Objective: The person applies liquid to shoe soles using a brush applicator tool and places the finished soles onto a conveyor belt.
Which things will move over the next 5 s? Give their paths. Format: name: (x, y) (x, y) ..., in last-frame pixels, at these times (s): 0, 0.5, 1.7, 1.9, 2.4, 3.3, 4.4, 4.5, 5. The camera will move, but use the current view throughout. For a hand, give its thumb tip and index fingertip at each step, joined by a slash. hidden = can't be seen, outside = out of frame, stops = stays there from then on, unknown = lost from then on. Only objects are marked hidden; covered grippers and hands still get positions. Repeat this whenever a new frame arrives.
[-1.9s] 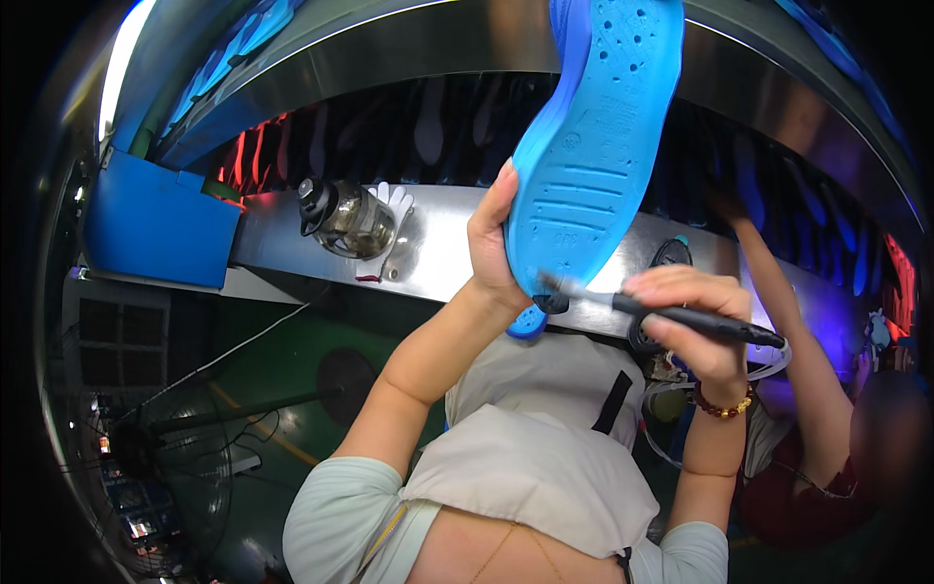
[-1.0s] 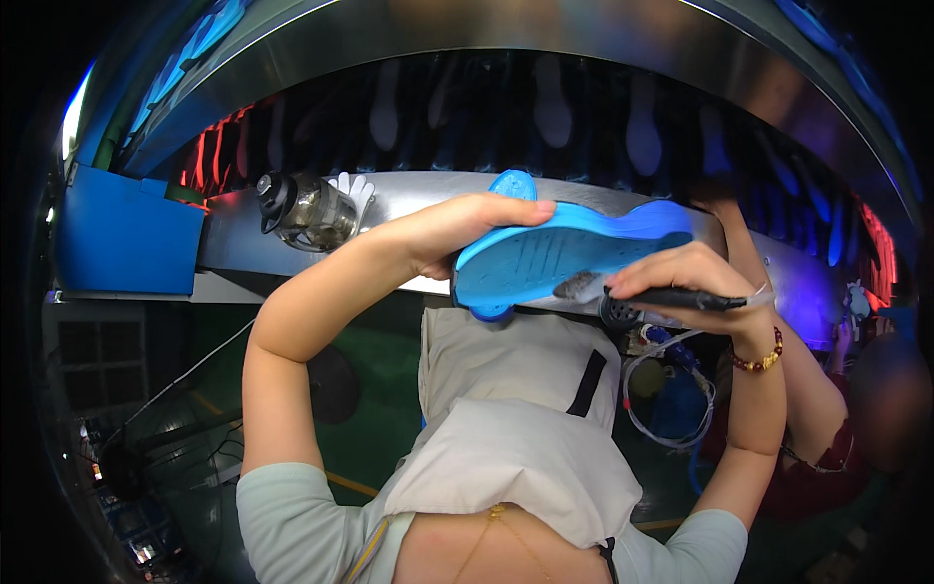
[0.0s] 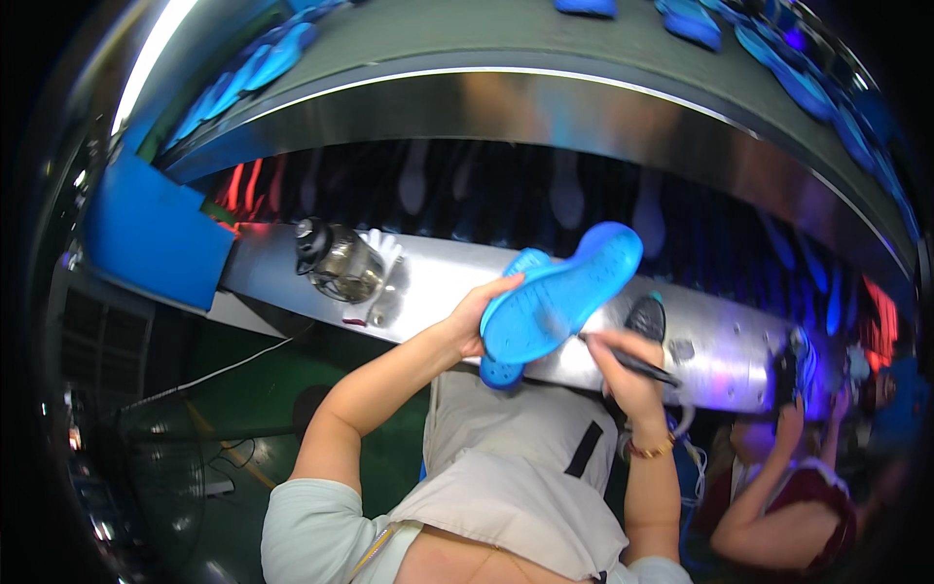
black brush applicator with tube: (620, 355) (658, 339) (642, 346) (647, 347) (653, 346) (644, 284) (620, 340) (618, 363) (620, 379)
blue shoe sole: (563, 295) (345, 31) (323, 38) stops
blue shoe sole: (585, 6) (585, 6) outside outside (444, 81) (581, 327) (573, 315) (562, 303) (514, 251)
left hand: (518, 273)/(549, 292) (284, 108)/(337, 70) outside outside (349, 174)/(379, 156) (533, 286)/(608, 311) (514, 269)/(587, 284) (504, 264)/(577, 273) (438, 247)/(550, 224)
right hand: (592, 352)/(591, 341) (674, 339)/(660, 325) (649, 341)/(641, 333) (652, 340)/(643, 333) (660, 338)/(651, 330) (635, 280)/(632, 267) (603, 345)/(599, 325) (603, 360)/(598, 336) (606, 389)/(599, 367)

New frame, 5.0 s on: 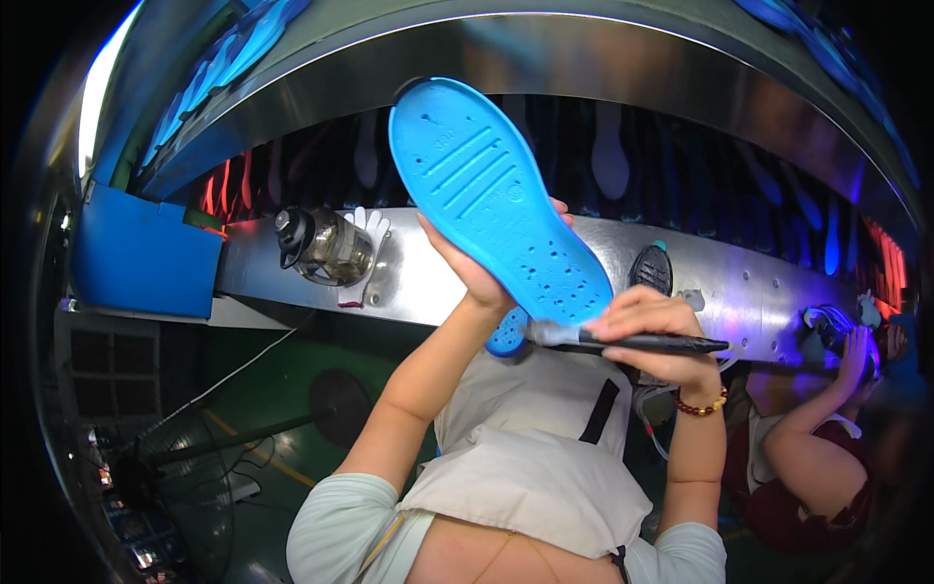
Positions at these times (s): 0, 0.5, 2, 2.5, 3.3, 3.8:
black brush applicator with tube: (628, 339) (636, 313) (671, 314) (661, 322) (613, 359) (611, 336)
blue shoe sole: (496, 212) (495, 192) (592, 267) (532, 231) (523, 239) (499, 217)
left hand: (417, 218)/(533, 178) (401, 199)/(520, 157) (523, 218)/(556, 245) (470, 194)/(529, 194) (455, 201)/(548, 188) (428, 192)/(523, 182)
right hand: (613, 351)/(604, 328) (616, 335)/(609, 312) (654, 334)/(647, 315) (643, 331)/(640, 304) (591, 351)/(585, 327) (585, 347)/(577, 325)

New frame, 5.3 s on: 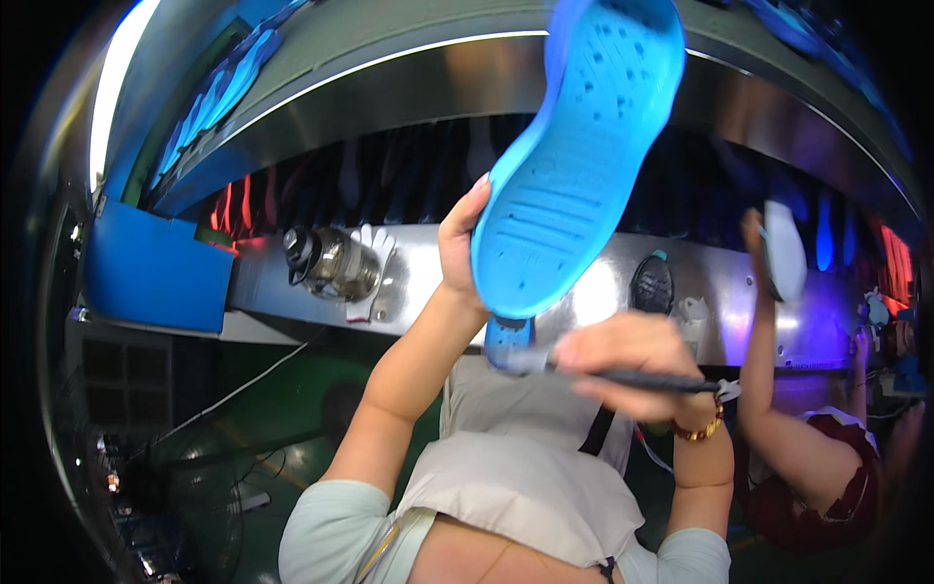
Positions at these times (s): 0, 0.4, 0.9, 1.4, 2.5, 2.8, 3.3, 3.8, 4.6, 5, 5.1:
black brush applicator with tube: (613, 374) (657, 350) (684, 338) (664, 261) (665, 313) (671, 322) (676, 304) (600, 246) (611, 288) (597, 333) (609, 333)
blue shoe sole: (576, 153) (619, 275) (573, 282) (582, 268) (295, 35) (295, 35) (295, 35) (295, 35) hidden hidden hidden
blue shoe sole: outside outside outside outside outside outside (482, 284) (570, 308) (556, 294) (501, 249) (485, 245)
left hand: (483, 188)/(537, 166) (573, 229)/(599, 250) (535, 243)/(554, 266) (522, 249)/(564, 261) outside outside (449, 301)/(500, 265) (504, 273)/(577, 267) (476, 257)/(556, 251) (419, 257)/(520, 222) (405, 257)/(506, 215)
right hand: (583, 388)/(575, 369) (628, 362)/(614, 348) (654, 333)/(638, 322) (656, 266)/(646, 252) (673, 314)/(660, 304) (681, 317)/(669, 304) (675, 314)/(674, 288) (576, 249)/(574, 237) (585, 311)/(576, 291) (586, 347)/(574, 325) (590, 344)/(581, 318)

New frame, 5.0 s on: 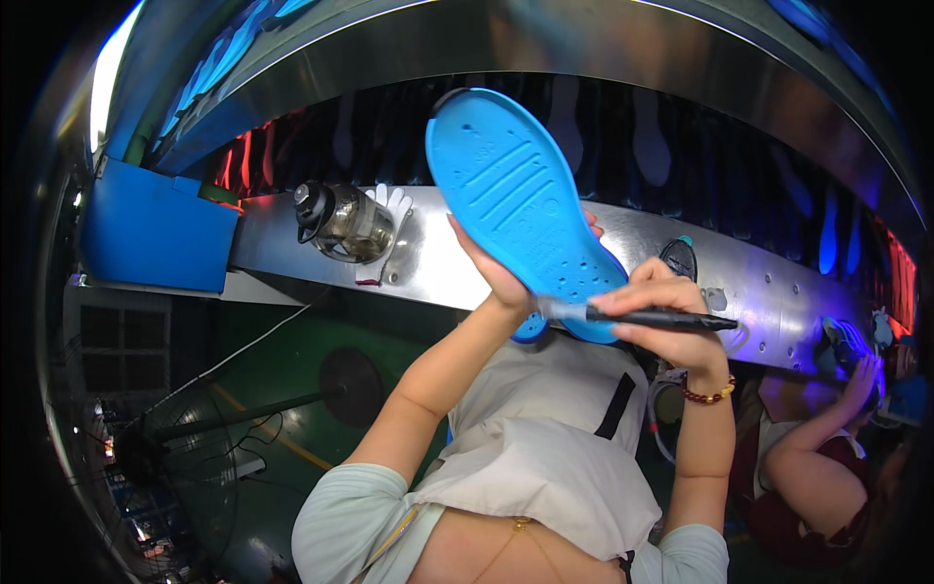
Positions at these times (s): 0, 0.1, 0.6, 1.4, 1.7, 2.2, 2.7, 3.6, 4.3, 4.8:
black brush applicator with tube: (635, 315) (647, 317) (644, 337) (669, 358) (675, 346) (676, 348) (628, 379) (651, 358) (647, 347) (642, 377)
blue shoe sole: (525, 216) (509, 210) (499, 190) (631, 270) (591, 295) (545, 265) (548, 249) (522, 196) (605, 159) (631, 291)
left hand: (446, 216)/(559, 188) (431, 216)/(547, 179) (401, 193)/(531, 151) (581, 238)/(612, 260) (577, 242)/(590, 272) (483, 205)/(528, 223) (490, 201)/(574, 201) (433, 155)/(560, 141) (501, 199)/(567, 176) (592, 244)/(617, 258)
right hand: (621, 329)/(612, 304) (626, 326)/(620, 297) (632, 342)/(625, 316) (642, 369)/(631, 350) (656, 350)/(641, 334) (663, 355)/(655, 331) (605, 367)/(594, 351) (632, 364)/(623, 341) (633, 350)/(625, 326) (633, 376)/(617, 362)

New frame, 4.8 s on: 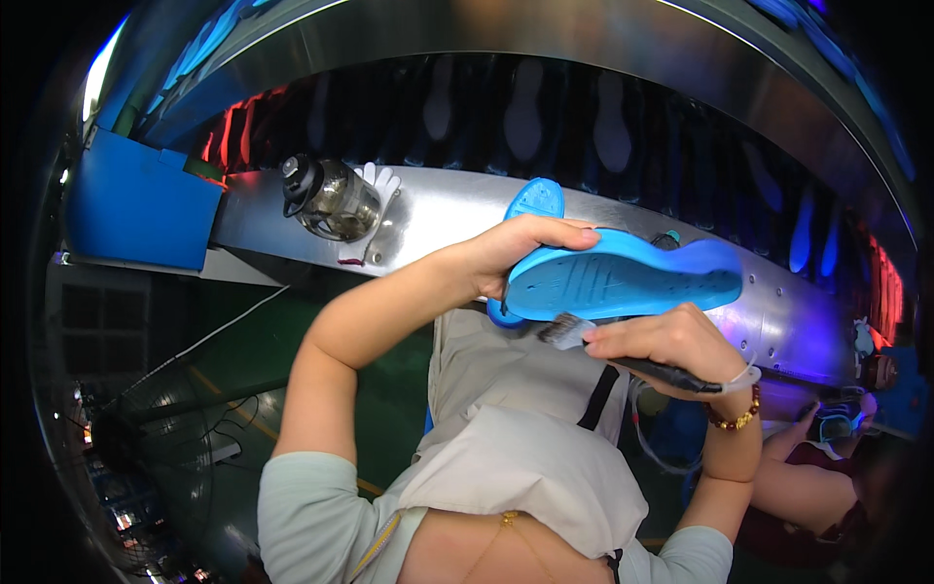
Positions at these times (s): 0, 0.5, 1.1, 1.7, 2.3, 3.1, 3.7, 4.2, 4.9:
black brush applicator with tube: (635, 362) (664, 321) (615, 316) (685, 287) (701, 302) (652, 225) (631, 243) (637, 280) (628, 316)
blue shoe sole: (625, 277) (580, 275) (568, 228) outside outside hidden hidden hidden hidden
blue shoe sole: hidden hidden outside outside outside (576, 267) (579, 266) (541, 213) (509, 175)
left hand: (592, 227)/(612, 245) (556, 243)/(572, 251) (516, 214)/(549, 221) outside outside (516, 224)/(602, 238) (512, 213)/(596, 225) (463, 194)/(568, 183) (415, 171)/(535, 143)
right hand: (625, 361)/(610, 346) (654, 331)/(642, 309) (595, 315)/(590, 299) (694, 287)/(681, 271) (700, 300)/(699, 283) (637, 222)/(635, 211) (611, 256)/(608, 239) (615, 297)/(611, 272) (618, 327)/(614, 301)

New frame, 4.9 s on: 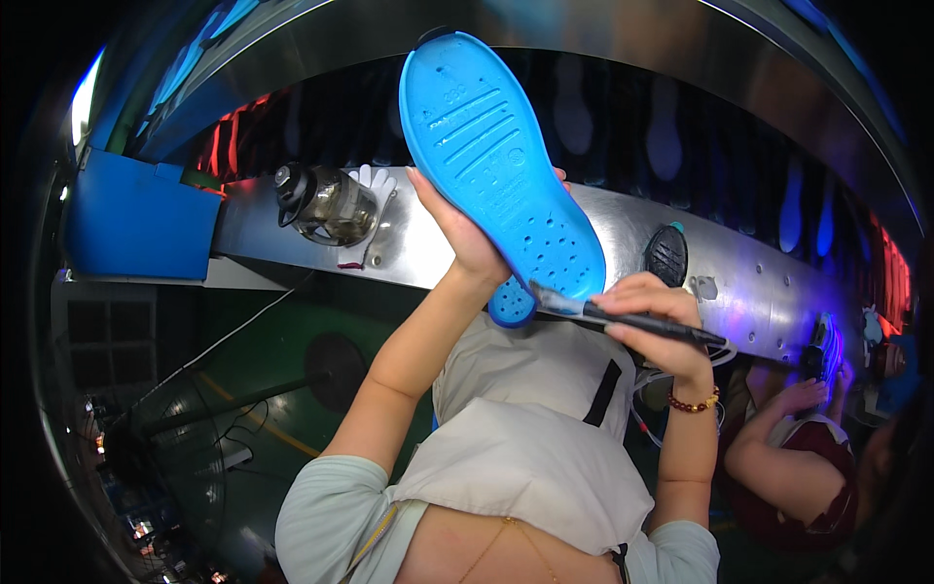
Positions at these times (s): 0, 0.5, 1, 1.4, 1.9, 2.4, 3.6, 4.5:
black brush applicator with tube: (628, 318) (619, 339) (647, 341) (660, 337) (650, 282) (625, 290) (652, 319) (640, 366)
blue shoe sole: (499, 175) (573, 158) (607, 276) (570, 269) (551, 237) (555, 243) (589, 140) (585, 302)
left hand: (401, 177)/(525, 140) (493, 220)/(549, 188) (587, 248)/(601, 266) (540, 223)/(559, 253) (489, 182)/(574, 190) (479, 185)/(575, 181) (479, 193)/(545, 157) (583, 258)/(586, 276)
right hand: (618, 330)/(613, 303) (614, 346)/(604, 320) (639, 356)/(626, 339) (656, 340)/(645, 323) (632, 287)/(632, 269) (601, 308)/(599, 291) (623, 340)/(623, 314) (632, 368)/(617, 354)

